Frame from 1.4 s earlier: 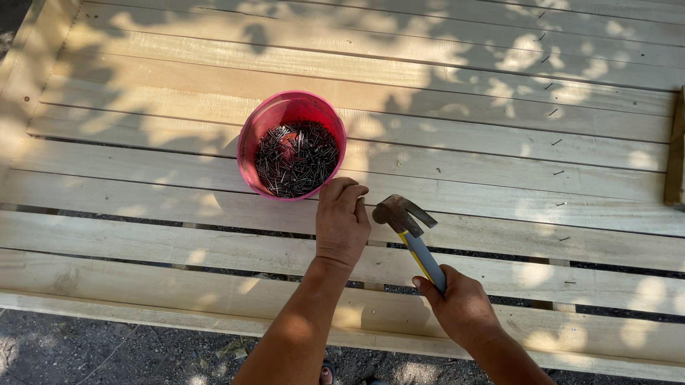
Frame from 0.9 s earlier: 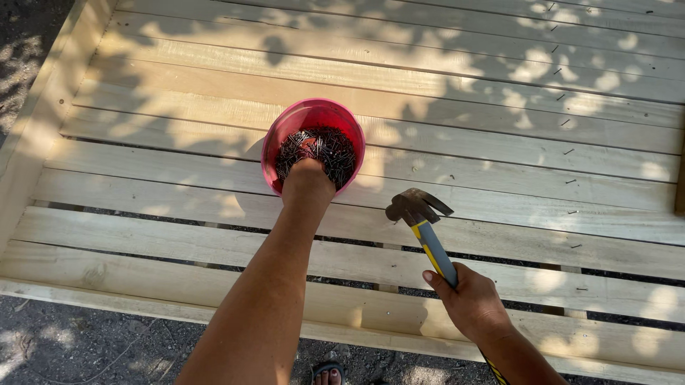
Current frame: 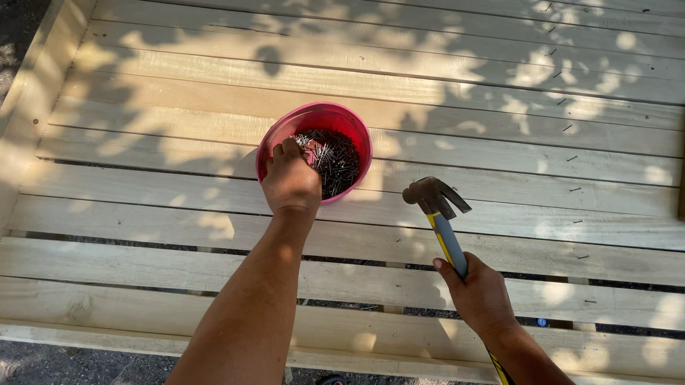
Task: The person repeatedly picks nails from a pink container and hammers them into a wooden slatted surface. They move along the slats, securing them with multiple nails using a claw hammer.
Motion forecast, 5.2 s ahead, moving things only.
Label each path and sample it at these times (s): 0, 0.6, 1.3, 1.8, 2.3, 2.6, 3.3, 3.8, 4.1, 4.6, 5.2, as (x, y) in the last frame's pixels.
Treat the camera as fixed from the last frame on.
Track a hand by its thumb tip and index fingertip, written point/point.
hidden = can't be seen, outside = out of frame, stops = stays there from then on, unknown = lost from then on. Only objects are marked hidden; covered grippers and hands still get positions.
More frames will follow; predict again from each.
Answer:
claw hammer with grey and yellow handle: (442, 228) (450, 214) (450, 220) (446, 217) (439, 225) (437, 234) (442, 239) (443, 237) (443, 237) (439, 237) (424, 218)
pink container of nails: (315, 154) (306, 128) stops
small metal nail: hidden hidden hidden hidden (345, 160) (372, 196) (386, 207) (389, 210) (390, 209) (393, 211) (397, 213)
left hand: (303, 167)/(295, 151) (321, 162)/(327, 159) (320, 148)/(326, 146) (312, 166)/(317, 142) (335, 165)/(339, 159) (372, 193)/(371, 191) (382, 208)/(382, 208) (387, 212)/(387, 211) (387, 212)/(387, 210) (374, 190)/(380, 184) (310, 162)/(307, 163)
right hand: (435, 261)/(453, 275) (443, 240)/(463, 258) (446, 244)/(463, 266) (442, 243)/(460, 264) (440, 254)/(455, 269) (442, 265)/(457, 278) (444, 269)/(462, 285) (444, 266)/(460, 281) (443, 267)/(457, 279) (440, 265)/(454, 278) (428, 251)/(445, 267)

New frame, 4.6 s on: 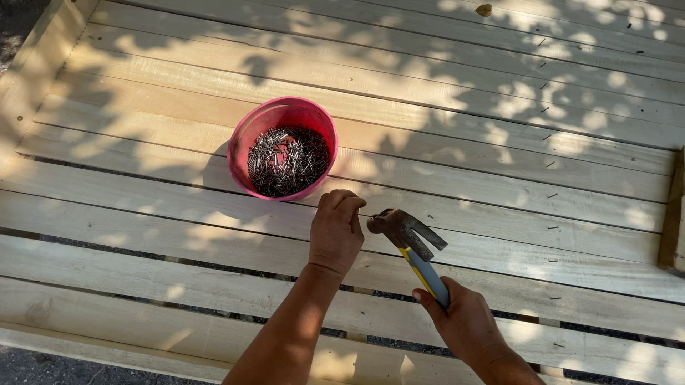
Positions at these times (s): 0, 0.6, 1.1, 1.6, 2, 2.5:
claw hammer with grey and yellow handle: (418, 262) (406, 241) (428, 239) (436, 233) stops
left hand: (356, 210)/(362, 204) (299, 175)/(296, 176) (297, 161)/(296, 163) (302, 184)/(304, 175) (303, 161)/(300, 157) (300, 185)/(301, 183)
right hand: (415, 292)/(430, 305) (406, 275)/(423, 293) (420, 267)/(436, 282) (424, 261)/(438, 278) stops

